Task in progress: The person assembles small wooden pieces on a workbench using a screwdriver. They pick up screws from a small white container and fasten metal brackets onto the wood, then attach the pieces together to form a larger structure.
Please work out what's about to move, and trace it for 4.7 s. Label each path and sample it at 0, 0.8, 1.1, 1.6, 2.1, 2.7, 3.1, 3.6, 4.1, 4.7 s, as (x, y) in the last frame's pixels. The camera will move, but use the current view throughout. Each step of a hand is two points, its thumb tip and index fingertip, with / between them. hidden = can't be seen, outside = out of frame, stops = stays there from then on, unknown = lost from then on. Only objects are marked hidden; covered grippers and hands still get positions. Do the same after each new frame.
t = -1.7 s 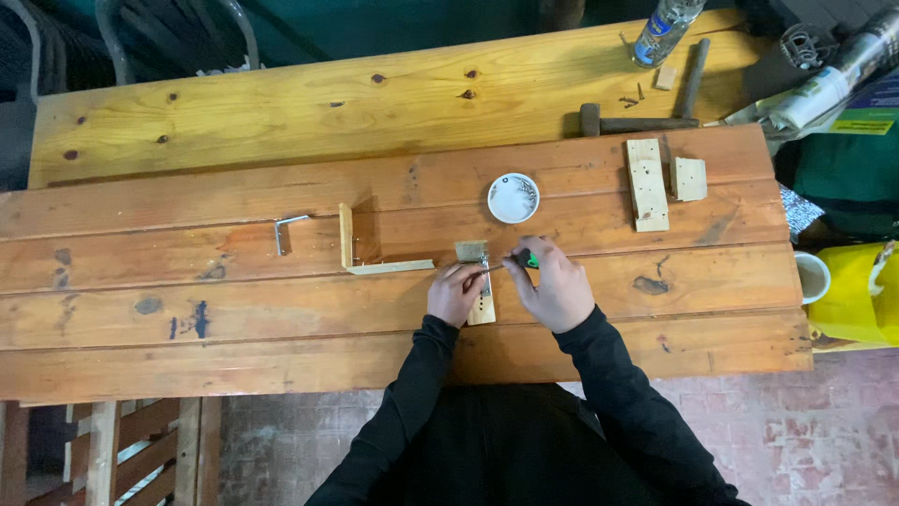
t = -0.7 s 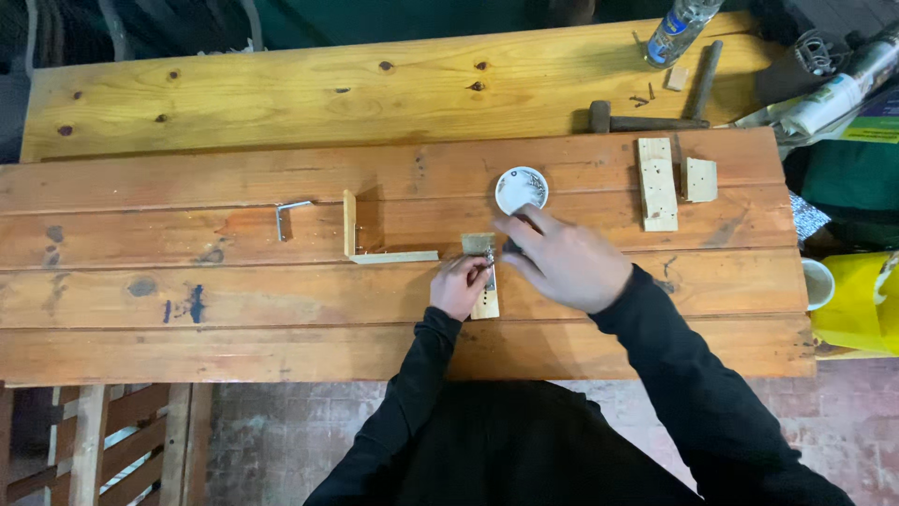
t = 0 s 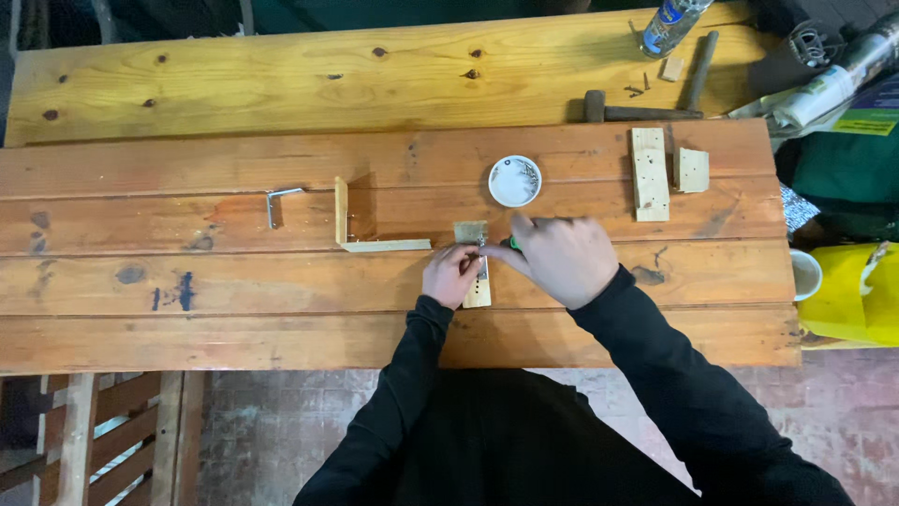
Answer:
screwdriver with black and green handle: (511, 243) (506, 241) (497, 242) (503, 247) (507, 242) (516, 254) (598, 269) (612, 300) stops
L-shaped wooden assembly with bracket: (476, 266) (477, 265) (476, 264) (475, 266) (475, 264) (476, 265) (477, 263) (474, 263) (482, 246) (456, 215)
left hand: (480, 260)/(477, 251) (481, 260)/(478, 251) (481, 261)/(480, 251) (482, 258)/(479, 250) (480, 261)/(479, 250) (481, 261)/(479, 251) (481, 262)/(479, 251) (485, 323)/(457, 272) (464, 302)/(463, 268) (430, 276)/(432, 256)
right hand: (492, 252)/(531, 244) (498, 249)/(516, 237) (489, 250)/(497, 239) (503, 250)/(519, 249) (492, 247)/(504, 221) (507, 260)/(521, 250) (601, 283)/(610, 271) (516, 257)/(507, 223) (515, 249)/(524, 225) (494, 225)/(496, 216)

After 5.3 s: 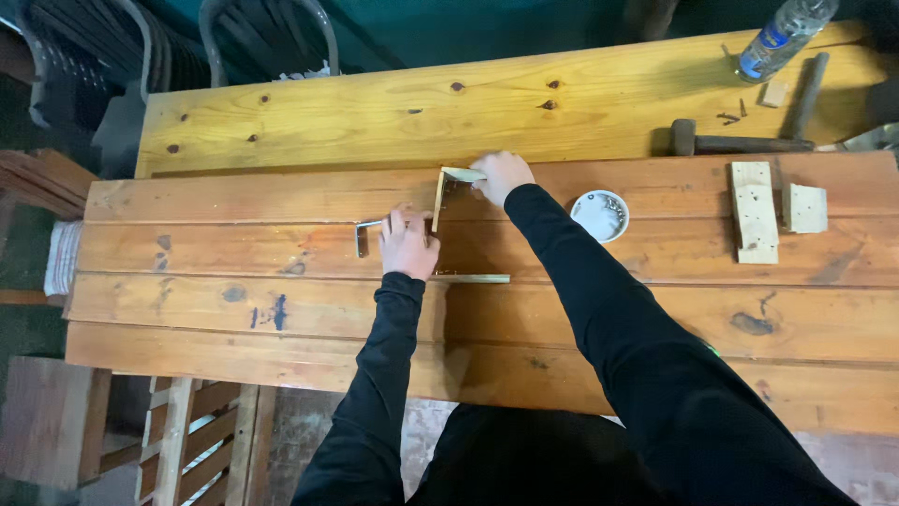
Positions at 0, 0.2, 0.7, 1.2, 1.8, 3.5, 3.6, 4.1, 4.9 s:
small wooden block with holes: (806, 209) (806, 209) (806, 209) (806, 209) (806, 209) (574, 295) (557, 311) (551, 317) (548, 319)
left hand: (430, 240)/(428, 218) (415, 230)/(406, 208) (426, 231)/(419, 217) (429, 228)/(420, 217) (427, 226)/(417, 221) (563, 363)/(562, 326) (534, 331)/(524, 296) (514, 320)/(509, 309) (362, 246)/(349, 242)
right hand: (475, 185)/(473, 174) (469, 182)/(467, 169) (466, 186)/(462, 173) (463, 186)/(462, 173) (465, 187)/(461, 166) (594, 319)/(607, 292) (573, 334)/(583, 302) (544, 325)/(553, 296) (369, 216)/(376, 220)

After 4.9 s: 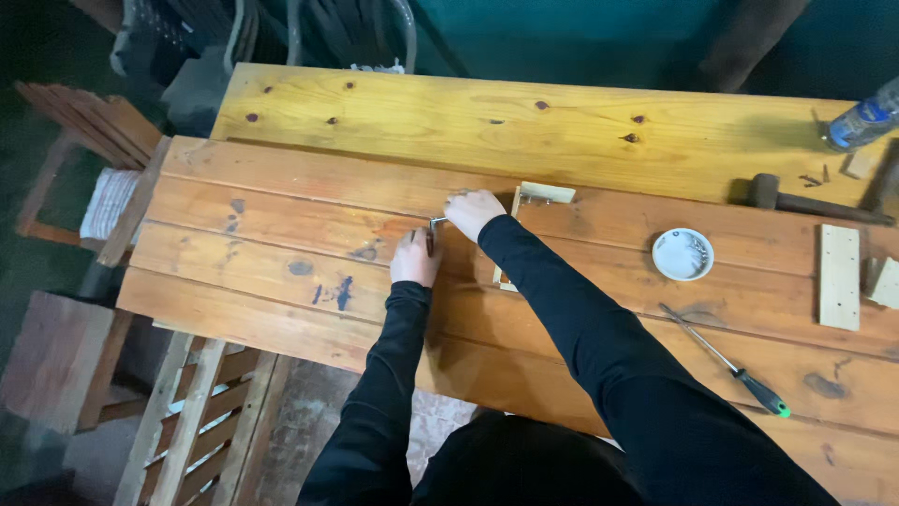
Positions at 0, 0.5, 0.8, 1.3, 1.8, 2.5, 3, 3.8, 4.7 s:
small wooden block with holes: (636, 348) (634, 348) (634, 340) (633, 329) (638, 327) (638, 329) (648, 339) (643, 345) (636, 343)
metal L-bracket: (434, 226) (590, 329) (624, 352) (616, 322) (623, 318) stops
left hand: (437, 243)/(425, 236) (575, 342)/(576, 326) (610, 361)/(613, 348) (609, 331)/(604, 312) (618, 330)/(609, 317) (620, 332)/(613, 319) (620, 332)/(622, 315) (618, 334)/(628, 320) (620, 339)/(621, 318)
right hand: (451, 215)/(457, 220) (603, 315)/(605, 310) (636, 350)/(643, 348) (622, 344)/(633, 346) (629, 339)/(634, 342) (627, 339)/(635, 341) (633, 346)/(637, 338) (637, 348)/(633, 327) (682, 254)/(680, 248)

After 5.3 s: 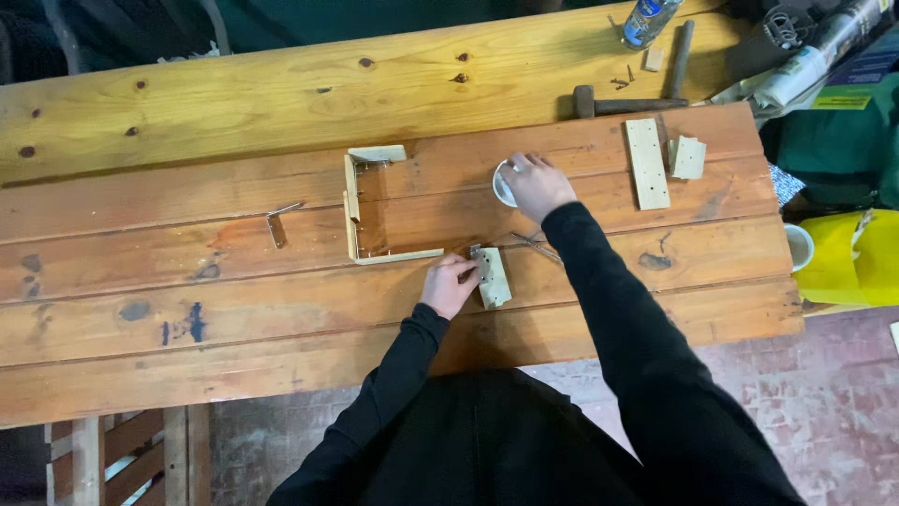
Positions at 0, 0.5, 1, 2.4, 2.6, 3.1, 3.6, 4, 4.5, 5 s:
screwdriver with black and green handle: (537, 246) (537, 246) (537, 246) (601, 291) (615, 284) (530, 302) (513, 306) (498, 293) (503, 287) (505, 276)
right hand: (509, 184)/(509, 183) (490, 282)/(483, 280) (484, 277)/(485, 281) (602, 298)/(606, 280) (605, 279)/(631, 264) (508, 268)/(532, 252) (508, 275)/(504, 254) (508, 263)/(518, 244) (501, 267)/(529, 260) (497, 272)/(525, 261)

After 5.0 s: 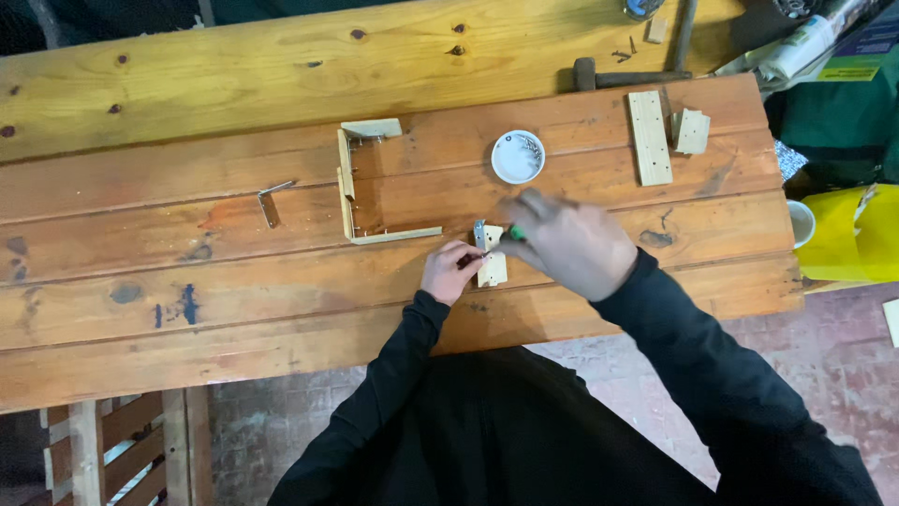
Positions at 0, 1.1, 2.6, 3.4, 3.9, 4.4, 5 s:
screwdriver with black and green handle: (510, 238) (517, 245) (579, 247) stops
left hand: (481, 259)/(482, 251) (481, 260)/(482, 251) (495, 269)/(479, 212) (495, 266)/(480, 213) (494, 272)/(480, 216) (493, 273)/(478, 215) (475, 249)/(478, 233)
right hand: (498, 244)/(526, 231) (513, 238)/(551, 237) (505, 225)/(509, 217) (489, 237)/(487, 232) (479, 239)/(483, 233) stops

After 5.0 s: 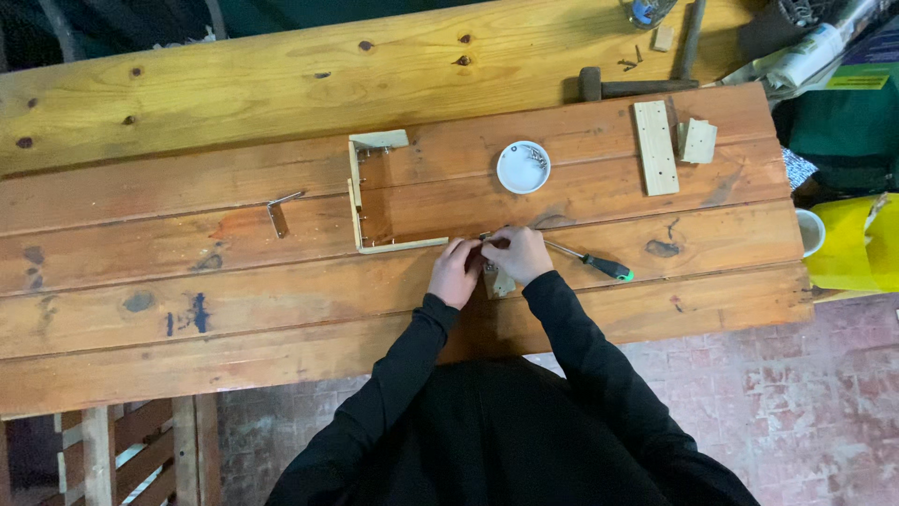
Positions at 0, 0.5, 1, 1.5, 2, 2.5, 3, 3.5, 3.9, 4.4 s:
screwdriver with black and green handle: (583, 257) (576, 254) (612, 240) (537, 242) (536, 244) (529, 238) (530, 241) (517, 235) (503, 237) (501, 238)
right hand: (485, 243)/(487, 243) (564, 262)/(573, 239) (617, 252)/(636, 232) (527, 241)/(547, 228) (519, 238)/(547, 222) (508, 234)/(540, 214) (506, 241)/(537, 222) (489, 235)/(526, 228) (493, 240)/(507, 234) (487, 243)/(520, 230)

